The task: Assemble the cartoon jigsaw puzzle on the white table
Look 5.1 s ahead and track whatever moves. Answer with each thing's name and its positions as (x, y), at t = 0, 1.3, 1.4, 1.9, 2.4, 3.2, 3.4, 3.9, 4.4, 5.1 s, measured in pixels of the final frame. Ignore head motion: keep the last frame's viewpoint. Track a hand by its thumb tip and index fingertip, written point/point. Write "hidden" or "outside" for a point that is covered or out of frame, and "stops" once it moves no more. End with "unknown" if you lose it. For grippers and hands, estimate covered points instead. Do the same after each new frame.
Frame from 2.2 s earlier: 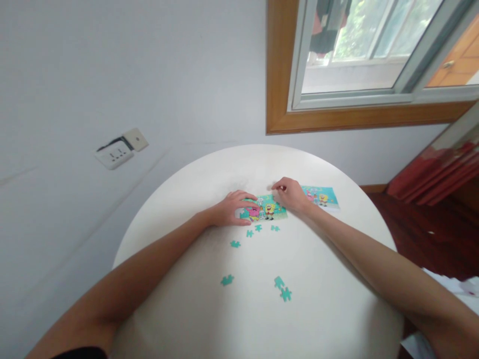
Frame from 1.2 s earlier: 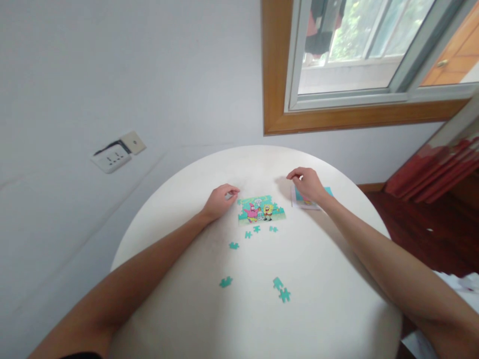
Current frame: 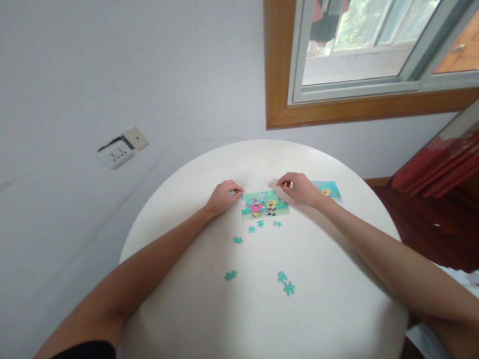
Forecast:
small teal jigsaw piece: (277, 223) (277, 223) (277, 223) (277, 223) (277, 223) (277, 223) (277, 223) (275, 234) (274, 213) (282, 199)
left hand: (242, 192)/(244, 194) (256, 211)/(254, 195) (256, 212)/(254, 194) (255, 218)/(255, 199) (258, 223)/(257, 202) (252, 224)/(259, 200) stops
right hand: (285, 187)/(278, 188) (282, 198)/(277, 202) (278, 205)/(275, 209) (275, 210)/(274, 215) (276, 206)/(273, 209) (270, 211)/(265, 216) (268, 220)/(265, 226) (282, 233)/(278, 238) (281, 218)/(279, 219) (284, 197)/(282, 200)

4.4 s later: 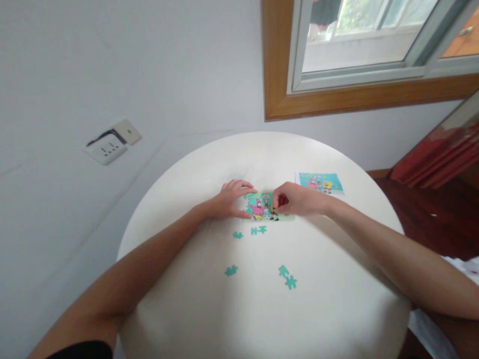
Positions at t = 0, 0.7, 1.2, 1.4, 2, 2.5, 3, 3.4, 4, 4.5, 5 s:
small teal jigsaw piece: (275, 207) (282, 193) (282, 193) (281, 193) (280, 193) (280, 194) (280, 194) (280, 194) hidden hidden hidden
teal jigsaw edge piece: (284, 271) (284, 271) (284, 271) (284, 271) (284, 271) (284, 271) (284, 271) (288, 266) (279, 187) (286, 184) (291, 179)
right hand: (282, 212)/(279, 213) (284, 191)/(282, 193) (285, 191)/(283, 193) (285, 190)/(282, 193) (285, 193)/(282, 194) (282, 199)/(279, 199) (290, 267)/(288, 277) (297, 264)/(290, 270) (280, 191)/(277, 192) (290, 184)/(288, 185) (290, 180)/(291, 180)

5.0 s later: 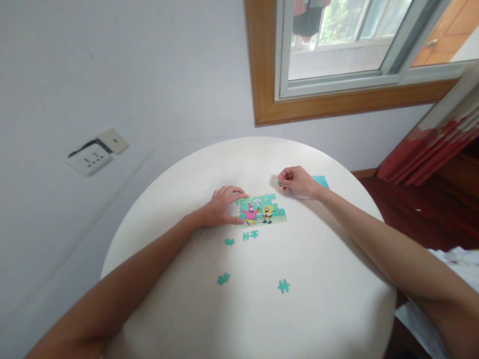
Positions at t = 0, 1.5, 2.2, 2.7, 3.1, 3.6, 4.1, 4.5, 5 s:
teal jigsaw edge piece: (281, 183) (279, 194) (279, 195) (277, 195) stops
teal jigsaw piece: (254, 234) (254, 234) (254, 234) (254, 234) (254, 234) (254, 234) (257, 238) (258, 244) (259, 245)
left hand: (245, 223)/(249, 199) (244, 224)/(249, 195) (235, 227)/(245, 195) (238, 230)/(247, 199) (239, 221)/(245, 194) (240, 202)/(241, 198) stops
right hand: (279, 184)/(280, 184) (282, 192)/(278, 195) (283, 194)/(283, 195) (287, 223)/(290, 216) (284, 197)/(288, 199) (262, 214)/(260, 218) (259, 242)/(264, 241) (264, 247)/(269, 244) (265, 231)/(272, 237)

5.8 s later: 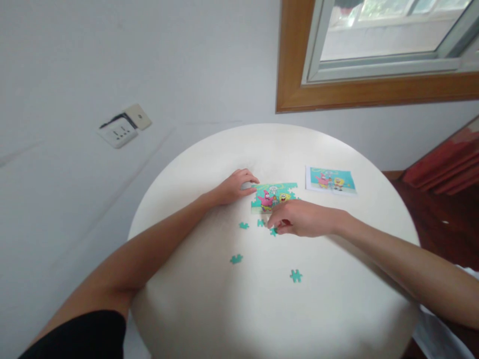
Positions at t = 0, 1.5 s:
right hand: (281, 232)/(283, 236) (308, 279)/(293, 287)

